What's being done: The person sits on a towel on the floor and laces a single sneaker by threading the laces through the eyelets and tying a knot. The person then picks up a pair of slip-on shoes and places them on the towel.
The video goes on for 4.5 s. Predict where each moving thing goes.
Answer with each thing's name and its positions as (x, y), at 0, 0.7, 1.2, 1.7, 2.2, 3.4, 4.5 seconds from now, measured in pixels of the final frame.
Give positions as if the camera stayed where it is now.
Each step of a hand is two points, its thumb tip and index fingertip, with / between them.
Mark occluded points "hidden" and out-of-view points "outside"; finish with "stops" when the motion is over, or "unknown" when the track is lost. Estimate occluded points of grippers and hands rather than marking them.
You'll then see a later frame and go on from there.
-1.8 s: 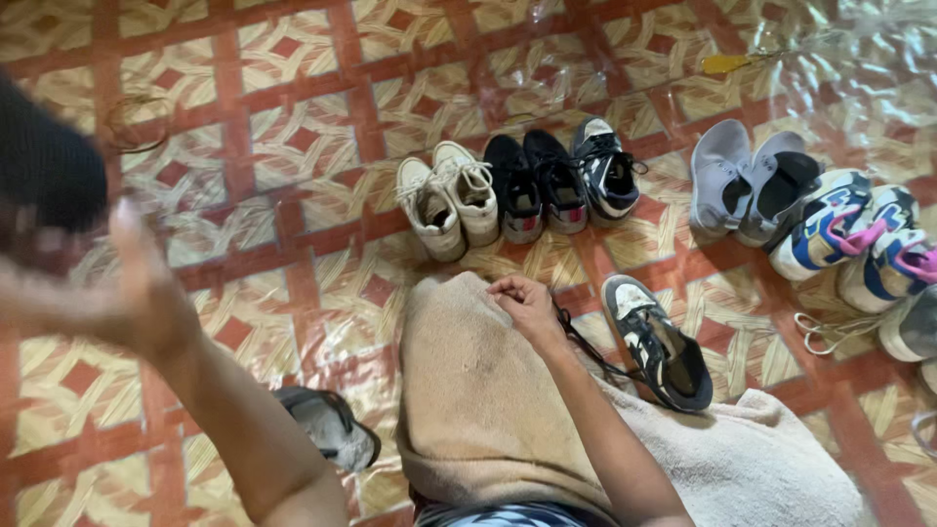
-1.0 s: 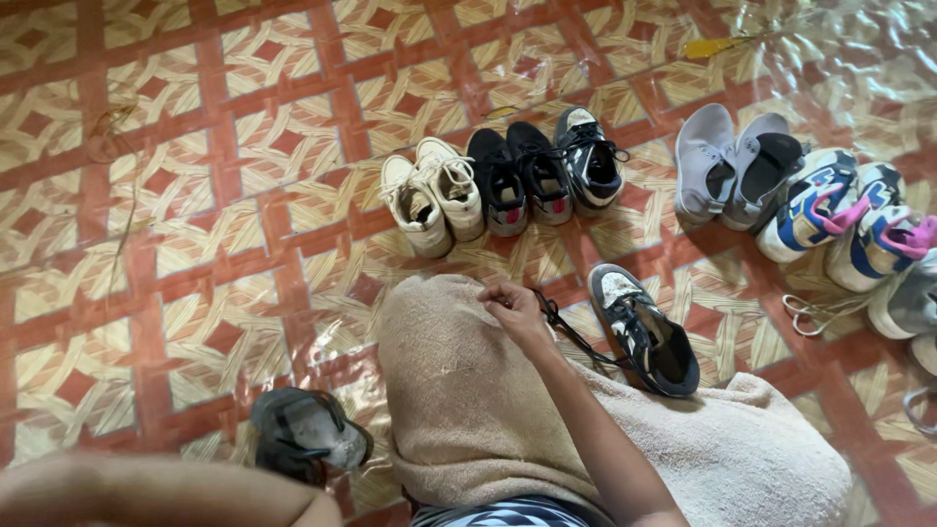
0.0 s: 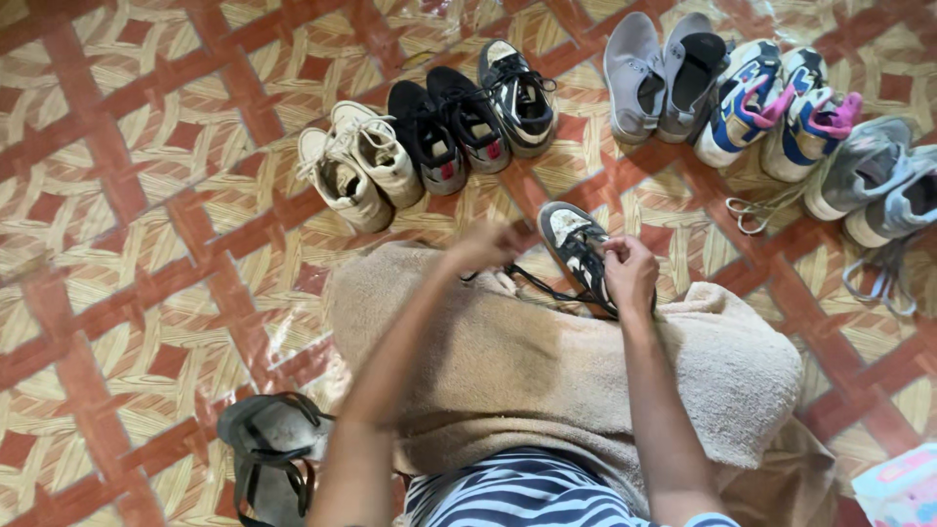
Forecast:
black shoelace: (545, 287) (527, 271) (546, 214) (485, 201) (475, 230) (479, 220) (561, 236)
left hand: (508, 257)/(509, 251) (565, 249)/(565, 249) (525, 167)/(542, 168) (393, 131)/(395, 121) (423, 211)/(426, 194) (569, 256)/(563, 248) (537, 235)/(526, 238)
right hand: (607, 248)/(603, 245) (587, 264)/(594, 253) (588, 259)/(584, 255) (564, 284)/(567, 275) (582, 285)/(580, 265) (601, 301)/(604, 298) (618, 253)/(608, 243)

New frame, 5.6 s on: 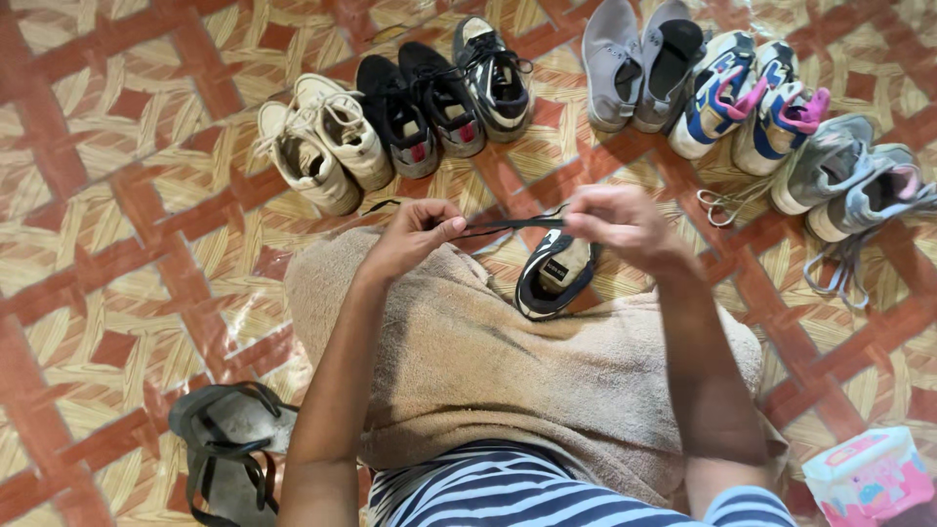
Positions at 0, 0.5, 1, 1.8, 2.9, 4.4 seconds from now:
black and white sneaker: (559, 263) (559, 263) (560, 258) (550, 273) (544, 271) (541, 272)
black shoelace: (512, 224) (569, 213) (574, 233) (488, 237) (468, 245) (542, 238)
left hand: (464, 223)/(463, 233) (457, 199)/(457, 204) (559, 234)/(552, 232) (585, 240)/(574, 241) (540, 237)/(541, 228) (546, 235)/(545, 237)
right hand: (573, 224)/(571, 230) (692, 223)/(692, 232) (620, 237)/(625, 215) (594, 243)/(590, 244) (559, 248)/(563, 248) (560, 242)/(563, 241)

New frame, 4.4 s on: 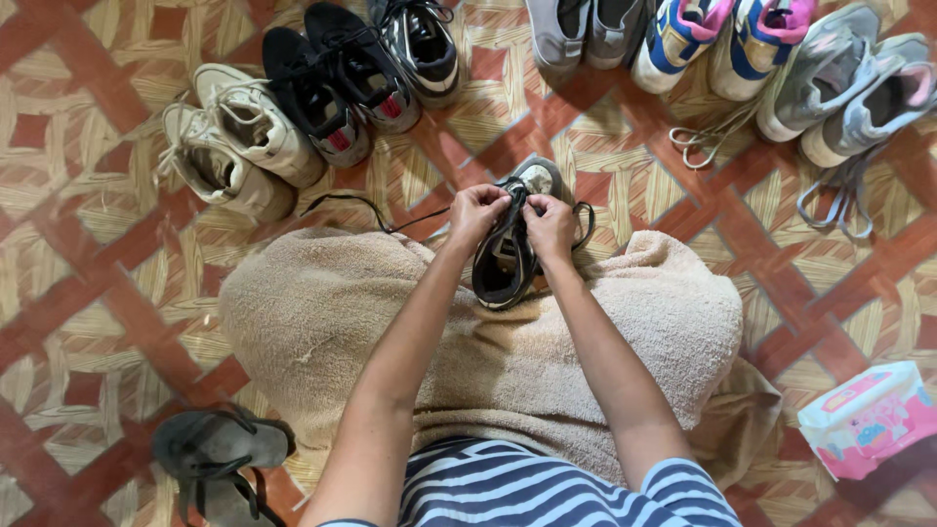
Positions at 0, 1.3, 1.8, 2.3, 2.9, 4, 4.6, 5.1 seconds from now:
black and white sneaker: (512, 237) (511, 233) (486, 227) stops
black shoelace: (505, 202) (462, 185) (432, 191) (425, 206) (458, 200) (457, 197) (460, 194) (434, 200)
left hand: (508, 198)/(508, 199) (388, 159)/(394, 163) (372, 162)/(376, 162) (402, 159)/(403, 162) (455, 200)/(452, 195) (447, 200)/(440, 204) (438, 193)/(435, 195) (406, 194)/(406, 193)
right hand: (525, 203)/(528, 201) (533, 197)/(537, 211) (488, 223)/(502, 204) (472, 225)/(486, 200) (471, 226)/(485, 202) (466, 202)/(474, 192) (480, 195)/(486, 189) (482, 186)/(482, 190)

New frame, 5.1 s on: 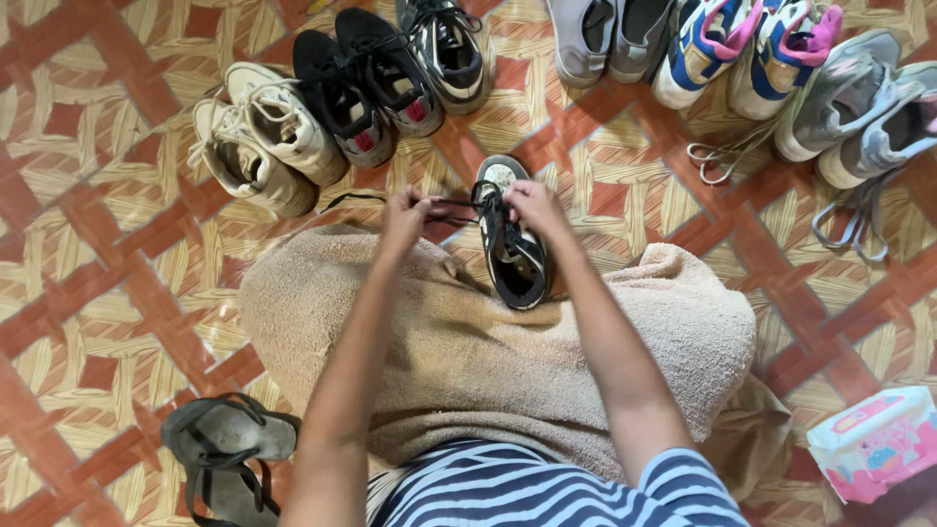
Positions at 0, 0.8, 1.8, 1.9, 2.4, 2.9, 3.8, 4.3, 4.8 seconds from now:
black and white sneaker: (511, 234) (514, 231) (514, 226) (517, 227) (521, 225) (515, 226) (524, 235) (526, 243) (530, 241)
black shoelace: (457, 208) (401, 216) (408, 209) (409, 209) (417, 202) (418, 195) (499, 197) (440, 202) (577, 149)
left hand: (430, 200)/(430, 200) (291, 235)/(285, 232) (281, 208)/(277, 197) (318, 209)/(299, 189) (504, 184)/(492, 182) (492, 195)/(486, 194) (519, 162)/(522, 159) (577, 188)/(575, 175) (411, 70)/(419, 44)
right hand: (505, 197)/(504, 200) (515, 196)/(512, 183) (540, 209)/(547, 206) (543, 211)/(551, 207) (543, 219)/(551, 210) (541, 217)/(536, 200) (536, 220)/(540, 209) (536, 195)/(549, 186) (605, 167)/(597, 168)

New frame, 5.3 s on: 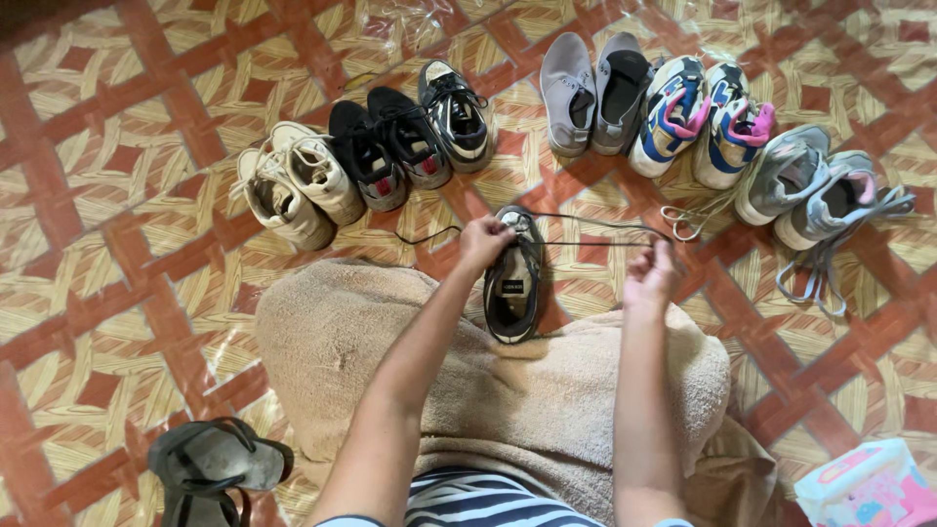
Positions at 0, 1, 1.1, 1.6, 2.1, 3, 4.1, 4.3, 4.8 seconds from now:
black shoelace: (583, 234) (586, 242) (587, 240) (589, 256) (549, 218) (541, 231) (585, 198) (568, 223) (532, 205)
left hand: (517, 228)/(509, 225) (506, 232)/(509, 232) (507, 232)/(509, 232) (526, 225)/(523, 220) (497, 213)/(493, 212) (530, 203)/(532, 195) (515, 196)/(515, 187) stops
right hand: (667, 238)/(660, 240) (697, 247)/(681, 244) (692, 245)/(676, 243) (539, 224)/(535, 219) (580, 220)/(576, 228) (541, 205)/(527, 214) (689, 199)/(689, 185) (643, 231)/(632, 203) (542, 214)/(535, 213)

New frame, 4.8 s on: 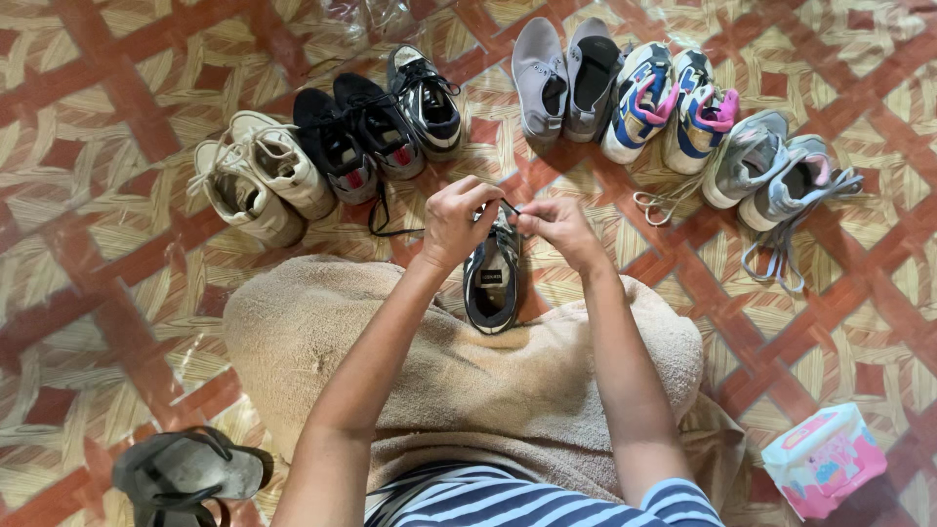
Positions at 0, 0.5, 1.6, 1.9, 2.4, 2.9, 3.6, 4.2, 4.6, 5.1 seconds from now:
black shoelace: (509, 208) (522, 209) (522, 198) (546, 206) (543, 186) (542, 186) (554, 195) (529, 207) (541, 217) (546, 214)
left hand: (495, 201)/(498, 195) (482, 197)/(480, 194) (502, 174)/(500, 168) (515, 182)/(515, 177) (523, 185)/(519, 183) (517, 193)/(516, 188) (516, 216)/(508, 212) (527, 204)/(529, 192) stops
right hand: (518, 217)/(511, 216) (562, 212)/(557, 199) (530, 192)/(515, 206) (545, 182)/(539, 199) (551, 192)/(557, 188) (571, 190)/(578, 188) (611, 179)/(613, 179) (586, 212)/(572, 186) (551, 191)/(538, 201) (560, 201)/(553, 198)

